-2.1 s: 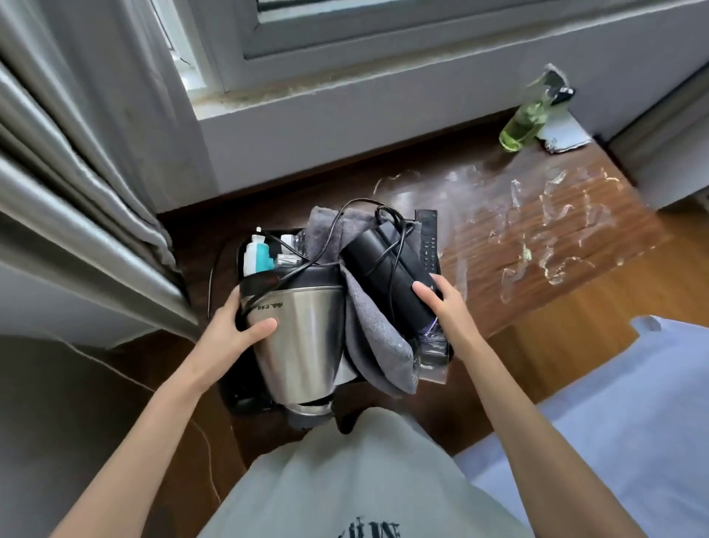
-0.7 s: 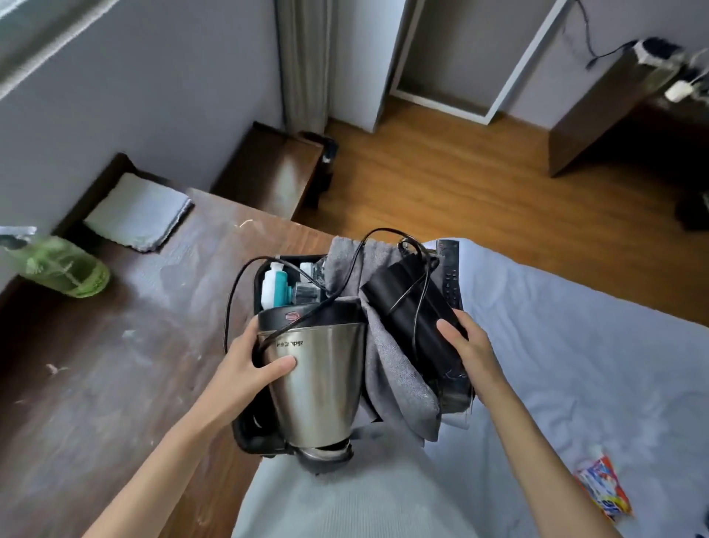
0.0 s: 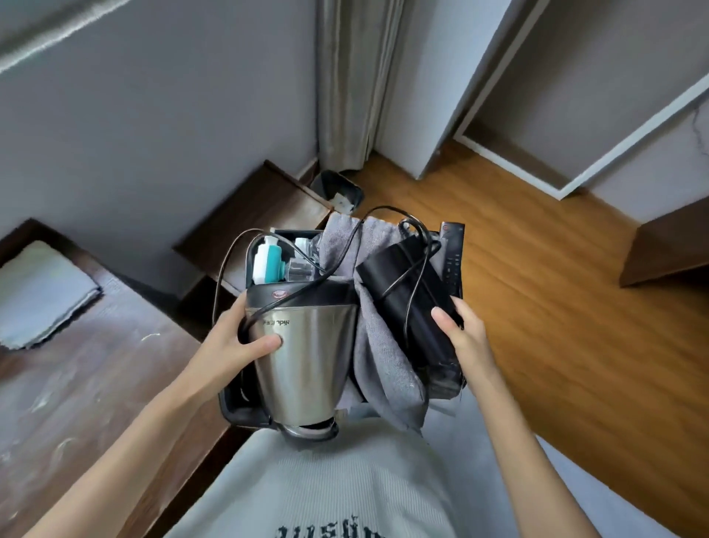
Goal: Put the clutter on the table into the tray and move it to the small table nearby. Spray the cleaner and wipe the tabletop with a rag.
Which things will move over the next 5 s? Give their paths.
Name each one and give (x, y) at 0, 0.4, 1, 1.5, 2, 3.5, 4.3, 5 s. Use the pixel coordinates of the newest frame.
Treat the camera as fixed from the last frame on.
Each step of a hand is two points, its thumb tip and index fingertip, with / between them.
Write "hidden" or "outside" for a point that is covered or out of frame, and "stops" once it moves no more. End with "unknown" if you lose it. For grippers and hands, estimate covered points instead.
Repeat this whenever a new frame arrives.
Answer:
black tray loaded with kettle and clutter: (346, 324) (351, 208) (272, 185) (258, 214) (252, 222) stops
left hand: (287, 338)/(283, 284) (310, 204)/(294, 168) (236, 190)/(213, 171) (237, 230)/(218, 223) (231, 236)/(212, 234) (327, 256)/(304, 257) (128, 488)/(104, 465) outside
right hand: (428, 310)/(431, 293) (415, 168)/(413, 176) (305, 142)/(312, 149) (272, 178)/(282, 180) (262, 187)/(274, 189) (316, 239)/(308, 235) (144, 460)/(145, 425) (13, 341)/(14, 310)

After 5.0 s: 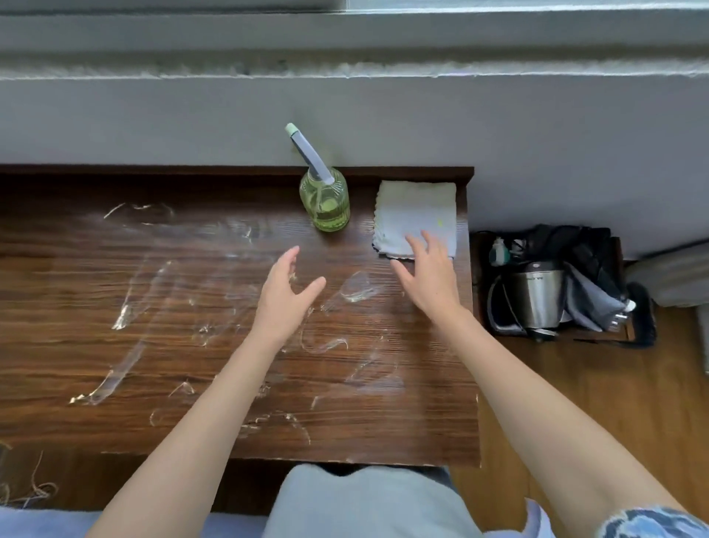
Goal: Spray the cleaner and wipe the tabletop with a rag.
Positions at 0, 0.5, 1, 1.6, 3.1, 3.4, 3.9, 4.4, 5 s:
green spray bottle: (322, 193) (322, 193) (334, 188) (299, 276) (291, 470) (291, 476) (296, 478) (298, 480) (277, 482)
white folded rag: (415, 219) (415, 219) (416, 225) (411, 231) (447, 425) stops
left hand: (322, 277)/(297, 243) (342, 191)/(287, 152) (342, 170)/(313, 142) (309, 258)/(301, 219) (322, 445)/(327, 426) (324, 449)/(339, 427) (327, 451)/(333, 444) (331, 459)/(334, 460) (310, 451)/(318, 446)
right hand: (395, 259)/(409, 233) (377, 225)/(399, 199) (382, 225)/(402, 205) (384, 220)/(401, 221) (416, 421)/(440, 392) stops

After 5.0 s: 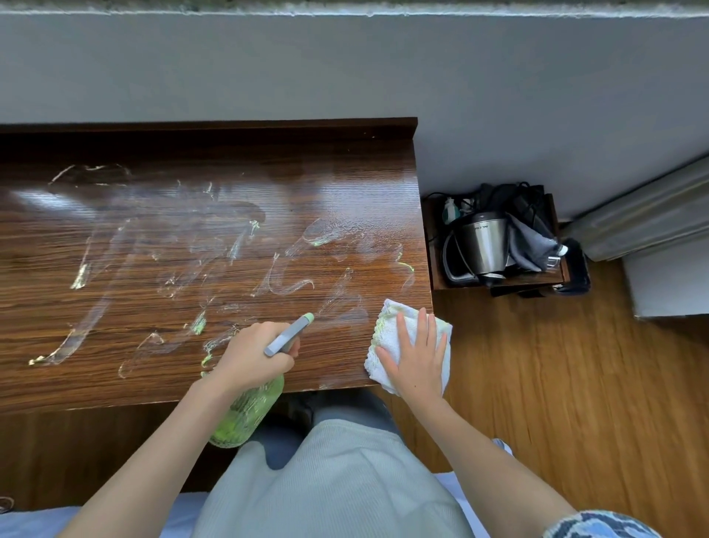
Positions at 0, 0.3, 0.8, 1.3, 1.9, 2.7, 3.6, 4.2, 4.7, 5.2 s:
green spray bottle: (253, 397) (227, 417) (242, 434) (225, 407) (147, 383) (178, 376) (199, 371) (203, 342) (186, 343) (169, 376)
white folded rag: (409, 348) (409, 346) (409, 346) (408, 345) (340, 303) (325, 338) (402, 261) (384, 225) (328, 241) (339, 331)
left hand: (282, 362)/(289, 356) (255, 378)/(257, 377) (268, 393)/(270, 393) (251, 361)/(254, 361) (184, 349)/(189, 345) (210, 340)/(218, 335) (221, 341)/(234, 333) (223, 320)/(234, 314) (208, 319)/(217, 311) (191, 347)/(203, 334)
right hand: (380, 342)/(401, 317) (381, 340)/(401, 317) (380, 341)/(402, 316) (378, 338)/(401, 315) (309, 302)/(330, 275) (296, 349)/(302, 316) (377, 259)/(396, 235) (359, 221)/(382, 200) (300, 250)/(307, 220) (311, 336)/(318, 302)

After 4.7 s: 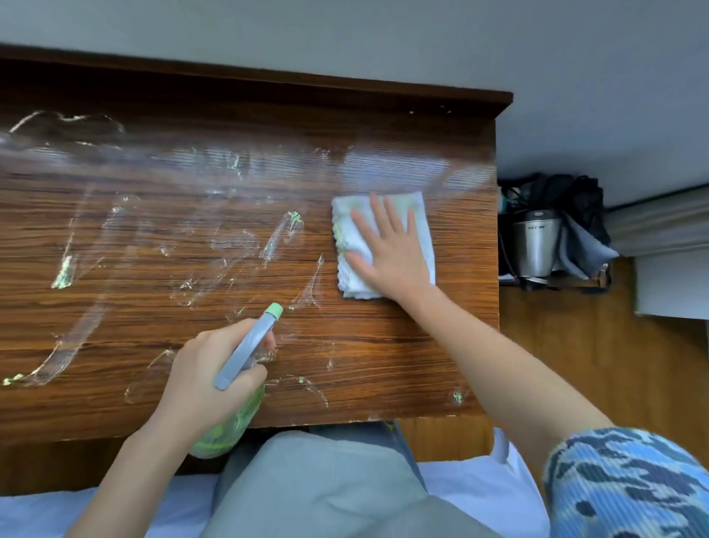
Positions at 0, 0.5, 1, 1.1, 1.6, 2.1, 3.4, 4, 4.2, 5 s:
green spray bottle: (233, 402) (211, 442) (101, 468) (75, 475) (89, 475) (118, 428) (66, 509) (73, 472) (70, 458) (37, 456)
white folded rag: (383, 245) (392, 355) (388, 338) (383, 347) (379, 356) (378, 355) (378, 356) (375, 280) (355, 247) (284, 274)
left hand: (258, 365)/(269, 355) (234, 396)/(251, 383) (146, 409)/(157, 396) (127, 413)/(129, 409) (130, 416)/(140, 405) (164, 370)/(174, 356) (134, 449)/(137, 445) (110, 412)/(121, 399) (112, 399)/(117, 388) (87, 400)/(91, 380)
right hand: (349, 254)/(357, 215) (359, 359)/(366, 317) (355, 326)/(389, 295) (350, 334)/(387, 305) (345, 342)/(383, 313) (348, 342)/(384, 314) (347, 341)/(383, 315) (342, 273)/(377, 243) (320, 236)/(355, 206) (242, 277)/(269, 239)

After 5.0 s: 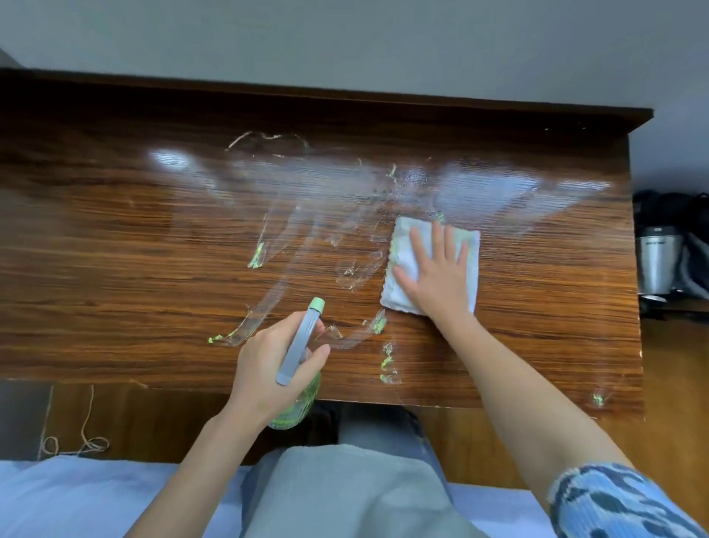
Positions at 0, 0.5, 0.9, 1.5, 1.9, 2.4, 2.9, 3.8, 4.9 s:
green spray bottle: (296, 383) (287, 389) (286, 382) (286, 369) (294, 365) (257, 372) (172, 402) (174, 378) (174, 303)
white folded rag: (431, 267) (413, 368) (425, 251) (413, 341) (397, 299) (386, 223) (391, 347) stops
left hand: (331, 343)/(324, 330) (319, 347)/(317, 336) (314, 345)/(312, 334) (313, 330)/(311, 319) (316, 328)/(317, 318) (276, 331)/(277, 320) (210, 361)/(213, 355) (214, 331)/(220, 329) (199, 243)/(204, 242)
right hand: (397, 268)/(415, 237) (378, 371)/(389, 332) (390, 250)/(413, 222) (376, 347)/(389, 309) (362, 303)/(378, 266) (354, 224)/(372, 195) (359, 334)/(389, 310) stops

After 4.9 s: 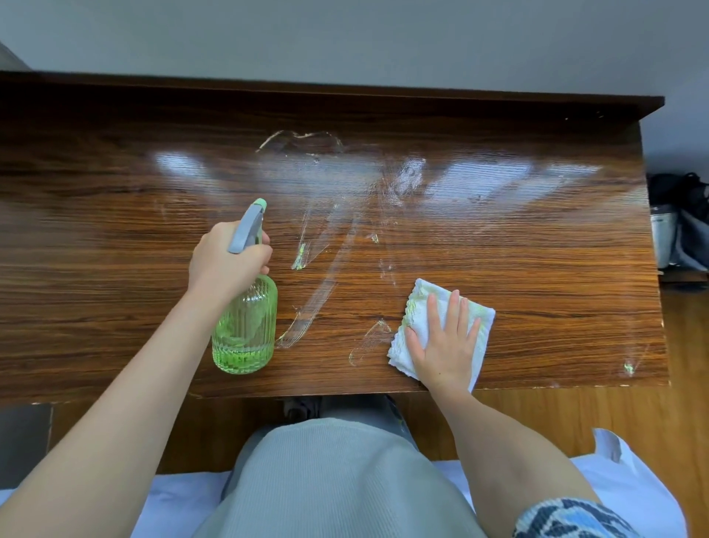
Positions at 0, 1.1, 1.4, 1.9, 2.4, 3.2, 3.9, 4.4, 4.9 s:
green spray bottle: (245, 311) (267, 303) (261, 352) (217, 428) (190, 469) (234, 453) (214, 425) (168, 432) (215, 395)
white folded rag: (442, 334) (442, 335) (442, 335) (441, 334) (441, 335) (442, 335) (360, 336) (261, 325) (372, 235)
left hand: (264, 248)/(268, 247) (268, 251)/(277, 249) (287, 294)/(295, 291) (258, 371)/(264, 375) (237, 397)/(236, 410) (299, 407)/(299, 414) (248, 380)/(258, 378) (204, 378)/(207, 384) (242, 353)/(252, 348)
right hand: (411, 325)/(434, 298) (411, 326)/(434, 298) (411, 325)/(435, 297) (410, 325)/(434, 298) (411, 325)/(435, 296) (411, 325)/(434, 296) (325, 336)/(346, 302) (230, 347)/(233, 300) (337, 236)/(361, 205)

